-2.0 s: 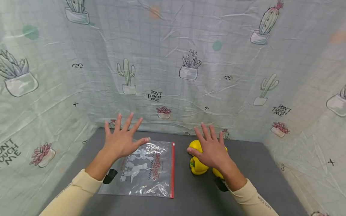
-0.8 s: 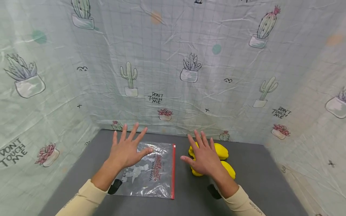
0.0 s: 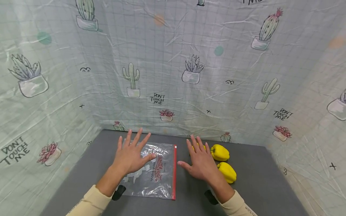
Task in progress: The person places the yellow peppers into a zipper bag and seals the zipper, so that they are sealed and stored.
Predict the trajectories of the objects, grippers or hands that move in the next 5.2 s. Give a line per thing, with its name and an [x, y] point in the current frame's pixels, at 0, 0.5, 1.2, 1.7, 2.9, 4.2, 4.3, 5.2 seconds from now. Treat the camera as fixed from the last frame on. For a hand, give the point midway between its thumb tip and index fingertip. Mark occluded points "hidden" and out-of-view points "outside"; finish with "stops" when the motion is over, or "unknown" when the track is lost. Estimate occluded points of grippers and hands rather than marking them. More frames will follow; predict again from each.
right hand: [182, 152] [180, 155] [176, 161] [174, 164] [170, 173] unknown

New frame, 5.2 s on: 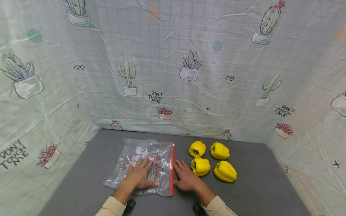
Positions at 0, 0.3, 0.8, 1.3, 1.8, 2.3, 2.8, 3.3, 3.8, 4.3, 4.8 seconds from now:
right hand: [171, 174] [170, 175] [170, 175] [169, 176] [169, 176] [169, 176] [169, 176] [169, 176] [169, 174] [173, 166] [181, 161]

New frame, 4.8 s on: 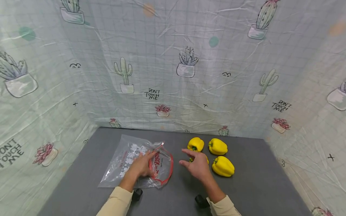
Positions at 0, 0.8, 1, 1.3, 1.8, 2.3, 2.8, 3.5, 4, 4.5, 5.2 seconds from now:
yellow bell pepper: [199, 162] [198, 162] [198, 163] [198, 162] [196, 161] [195, 161] [192, 161] [187, 161] [183, 160] [177, 160] [169, 159]
right hand: [179, 157] [192, 153] [194, 155] [195, 159] [195, 160] [195, 162] [192, 161] [186, 161] [181, 161] [175, 159] [167, 158]

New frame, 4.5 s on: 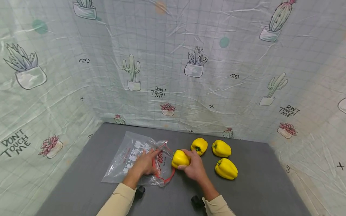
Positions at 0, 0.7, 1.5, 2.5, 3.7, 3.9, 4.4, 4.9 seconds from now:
yellow bell pepper: [181, 160] [173, 158] [168, 156] [166, 156] [164, 154] [165, 152] [165, 151] [165, 150]
left hand: [158, 162] [158, 162] [158, 161] [160, 159] [158, 155] stops
right hand: [178, 159] [171, 157] [167, 155] [164, 156] [163, 153] [164, 153] [164, 151] [164, 150]

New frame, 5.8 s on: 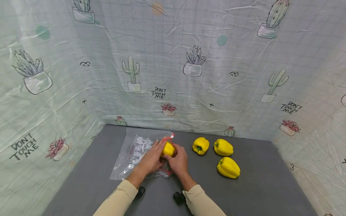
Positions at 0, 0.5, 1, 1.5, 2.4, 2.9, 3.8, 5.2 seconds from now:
yellow bell pepper: [168, 149] [165, 148] [159, 145] [157, 145] stops
right hand: [167, 150] [166, 150] [165, 150] [165, 152] [169, 149] [183, 142] [202, 139] [199, 142]

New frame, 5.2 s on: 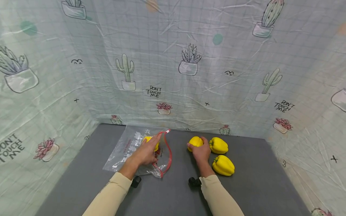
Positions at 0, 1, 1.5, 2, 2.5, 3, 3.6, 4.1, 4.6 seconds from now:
yellow bell pepper: [195, 144] [189, 145] [184, 147] [179, 147] [173, 149] [167, 149] [163, 151] stops
right hand: [195, 141] [187, 143] [182, 144] [176, 145] [171, 146] [163, 147] [160, 149] [161, 149] [163, 149]

